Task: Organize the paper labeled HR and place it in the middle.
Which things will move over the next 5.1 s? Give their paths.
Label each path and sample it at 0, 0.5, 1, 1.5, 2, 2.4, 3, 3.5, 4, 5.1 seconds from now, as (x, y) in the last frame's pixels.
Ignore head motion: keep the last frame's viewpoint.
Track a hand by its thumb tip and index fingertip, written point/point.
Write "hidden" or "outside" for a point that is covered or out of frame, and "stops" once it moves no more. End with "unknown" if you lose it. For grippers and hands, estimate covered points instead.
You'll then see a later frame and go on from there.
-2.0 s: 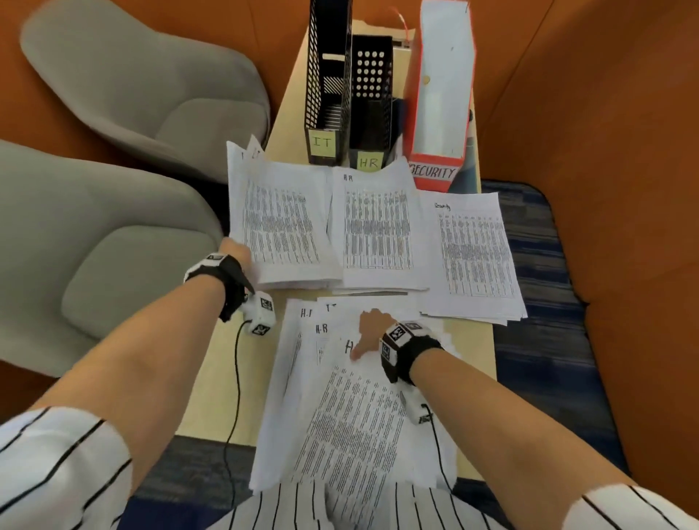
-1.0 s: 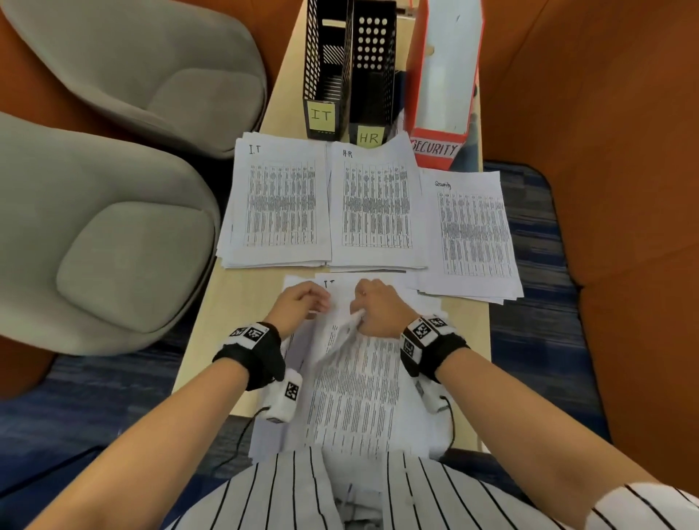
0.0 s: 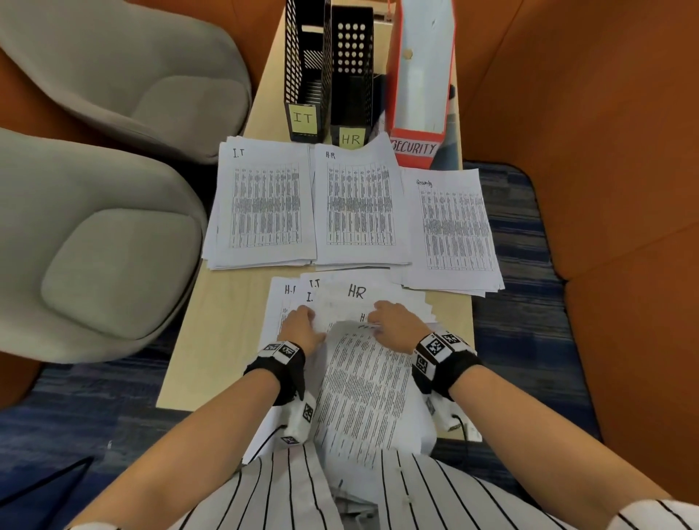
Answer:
thick stack of printed sheets labeled HR: (364, 393) (357, 406) (356, 396) (356, 403) (362, 384) (356, 393) (355, 391) (356, 386) (354, 389) (360, 247)
left hand: (322, 335)/(312, 317) (335, 333)/(337, 335) (325, 321)/(335, 319) (321, 310)/(335, 305) (307, 330)/(326, 310) (296, 321)/(304, 303) (310, 318)/(329, 317) (315, 316)/(315, 310) (315, 312)/(327, 308) (319, 230)/(313, 216)
right hand: (379, 331)/(373, 331) (373, 338)/(371, 328) (365, 332)/(364, 329) (377, 349)/(362, 337) (378, 322)/(381, 276) (374, 337)/(371, 326) (359, 334)/(358, 327) (369, 322)/(355, 295) (364, 329)/(357, 301) (397, 256)/(405, 226)

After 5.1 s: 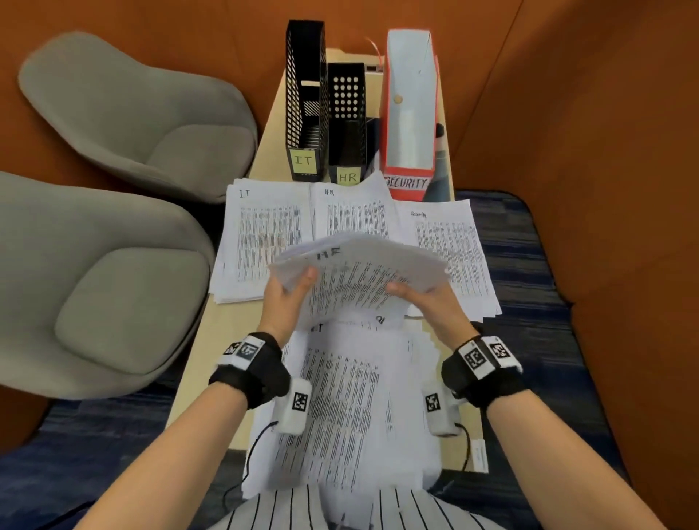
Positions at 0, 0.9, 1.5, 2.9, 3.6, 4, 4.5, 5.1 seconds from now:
thick stack of printed sheets labeled HR: (355, 279) (346, 266) (350, 277) (350, 232) stops
bunch of printed sheets labeled I.T: (339, 410) (339, 410) (339, 410) (332, 412) (372, 392) (344, 370) (343, 313) (307, 250)
left hand: (314, 265)/(310, 251) (261, 273)/(260, 253) (287, 268)/(281, 261) (287, 361)/(289, 354) (347, 357)/(327, 346) (304, 333)/(302, 324) (311, 351)/(306, 343) (268, 296)/(269, 273)
right hand: (389, 286)/(396, 258) (425, 295)/(419, 281) (420, 250)/(417, 251) (365, 363)/(369, 336) (413, 323)/(401, 324) (391, 308)/(403, 278) (368, 312)/(368, 303) (351, 284)/(349, 272)

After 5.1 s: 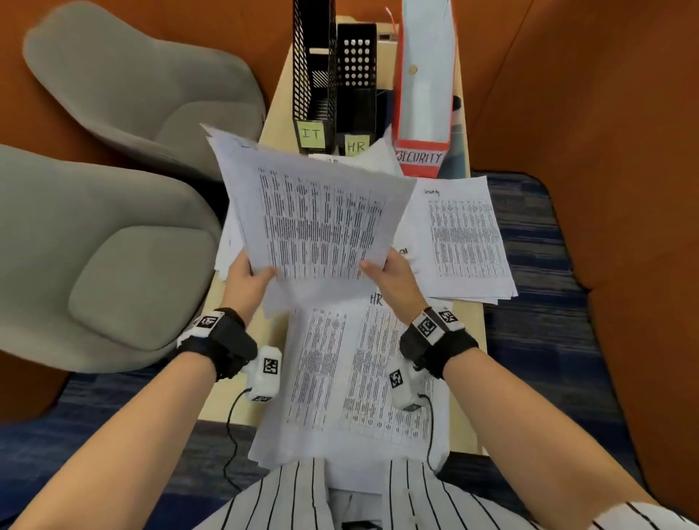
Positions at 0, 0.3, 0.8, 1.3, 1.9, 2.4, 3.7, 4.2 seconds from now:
bunch of printed sheets labeled I.T: (315, 224) (315, 246) (268, 199) (272, 221) stops
thin bunch of printed sheets labeled HR: (380, 372) (380, 372) (380, 372) (380, 372) (387, 384) (375, 367) (371, 271) (352, 219)
left hand: (274, 271)/(274, 248) (284, 291)/(288, 280) (237, 245)/(228, 242) (235, 253)/(215, 236) (335, 348)/(348, 342) (319, 341)/(320, 338) (311, 281)/(317, 274) (304, 290)/(309, 282)
right hand: (360, 260)/(358, 247) (349, 285)/(350, 278) (358, 332)/(369, 286) (355, 327)/(388, 287) (387, 319)/(386, 315) (391, 323)/(392, 311) (383, 282)/(381, 271) (397, 280)/(399, 275)

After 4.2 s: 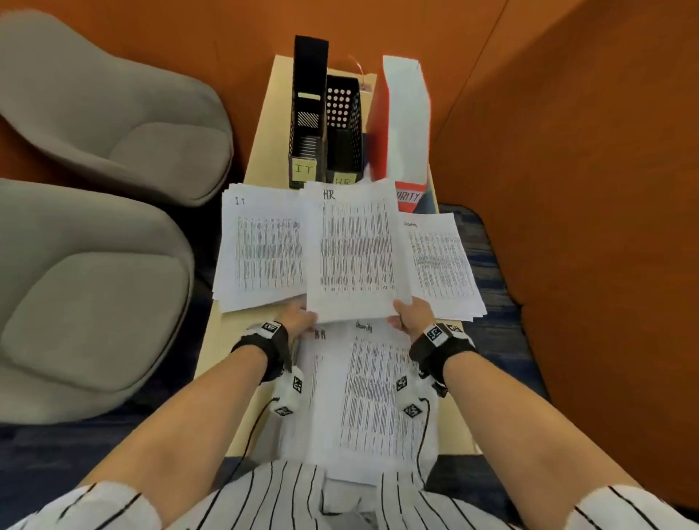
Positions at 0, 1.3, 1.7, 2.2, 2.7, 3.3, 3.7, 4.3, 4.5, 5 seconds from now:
thin bunch of printed sheets labeled HR: (356, 249) (365, 232) stops
bunch of printed sheets labeled Security: (380, 393) (382, 384) (390, 381) (390, 370) (406, 361) (393, 279) (472, 252) stops
printed sheet labeled H.R: (323, 388) (323, 388) (323, 388) (323, 388) (323, 388) (323, 388) (323, 388) (369, 378) (370, 353) (356, 276)
left hand: (317, 316)/(318, 308) (344, 365)/(364, 354) (356, 333)/(359, 332) (351, 335)/(351, 344) (377, 344)/(366, 333) (347, 280)/(333, 279) (325, 342)/(320, 322) (339, 312)/(339, 302) (353, 324)/(348, 316) (323, 293)/(323, 284)
right hand: (399, 304)/(398, 299) (371, 340)/(375, 310) (387, 335)/(386, 312) (391, 338)/(387, 334) (385, 299)/(384, 292) (402, 320)/(401, 323) (491, 292)/(488, 296) (391, 311)/(390, 291) (389, 302)/(395, 308) (386, 312)/(385, 310)

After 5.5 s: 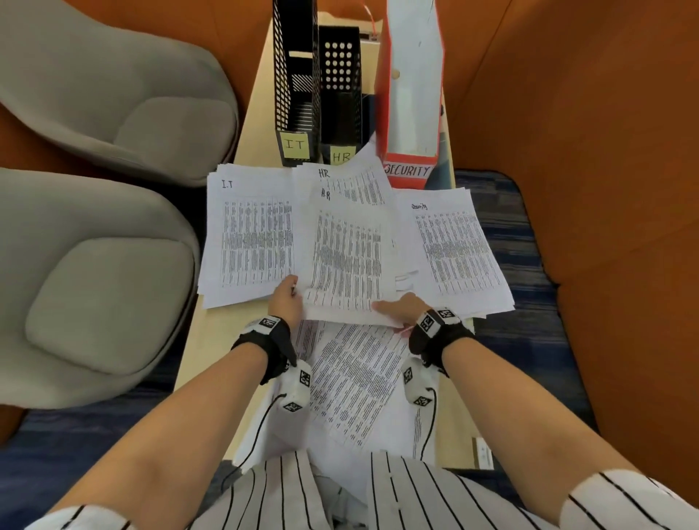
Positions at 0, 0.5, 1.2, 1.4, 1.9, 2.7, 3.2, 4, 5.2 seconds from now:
printed sheet labeled H.R: (347, 257) (359, 209) (358, 218) stops
few printed sheets labeled IT: (355, 377) (355, 377) (356, 391) (356, 384) (361, 376) (363, 336) (347, 233) (255, 230) (253, 229)
printed sheet labeled Security: hidden hidden hidden hidden hidden hidden (345, 397) (345, 397) (345, 257)
left hand: (292, 295)/(298, 284) (329, 323)/(324, 325) (346, 328)/(349, 333) (342, 328)/(344, 334) (330, 329)/(337, 335) (337, 323)/(333, 322) (318, 312)/(317, 304) (225, 277)/(202, 278) (318, 288)/(316, 285)
right hand: (374, 306)/(389, 319) (405, 237)/(402, 246) (370, 328)/(374, 310) (368, 338)/(368, 308) (379, 319)/(383, 296) (393, 254)/(395, 246) (380, 290)/(379, 290) (354, 357)/(373, 313) (398, 283)/(419, 277)

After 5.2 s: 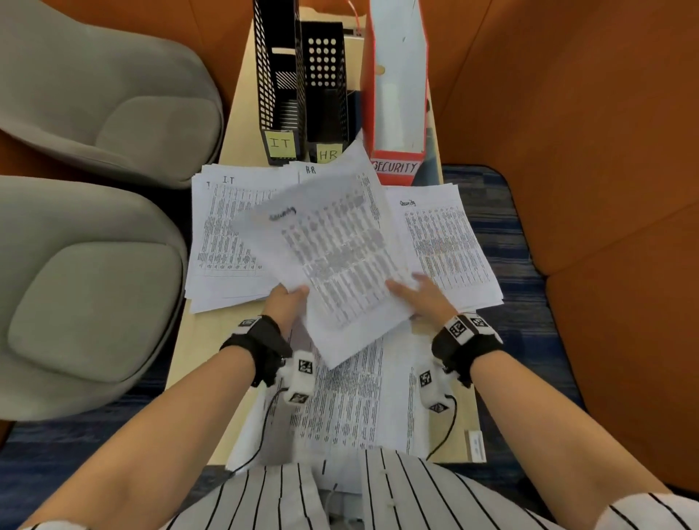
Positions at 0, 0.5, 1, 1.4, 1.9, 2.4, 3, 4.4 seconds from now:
printed sheet labeled Security: (333, 257) (464, 241) (452, 254) stops
printed sheet with large HR label: (344, 399) (344, 399) (350, 378) (356, 358) (362, 329) (336, 239) (350, 185) (352, 198)
printed sheet labeled IT: (307, 308) (307, 308) (307, 308) (307, 308) (307, 308) (307, 308) (307, 308) (251, 220)
left hand: (307, 288)/(306, 285) (310, 359)/(286, 336) (307, 345)/(308, 333) (316, 339)/(307, 329) (326, 322)/(309, 318) (316, 272)/(312, 268) (302, 348)/(294, 340) (209, 236)/(222, 217)
right hand: (387, 282)/(408, 274) (470, 304)/(478, 309) (466, 282)/(507, 280) (389, 312)/(393, 303) (381, 321)/(380, 314) (378, 308)/(379, 311) (374, 255)/(375, 260) (357, 336)/(375, 289)

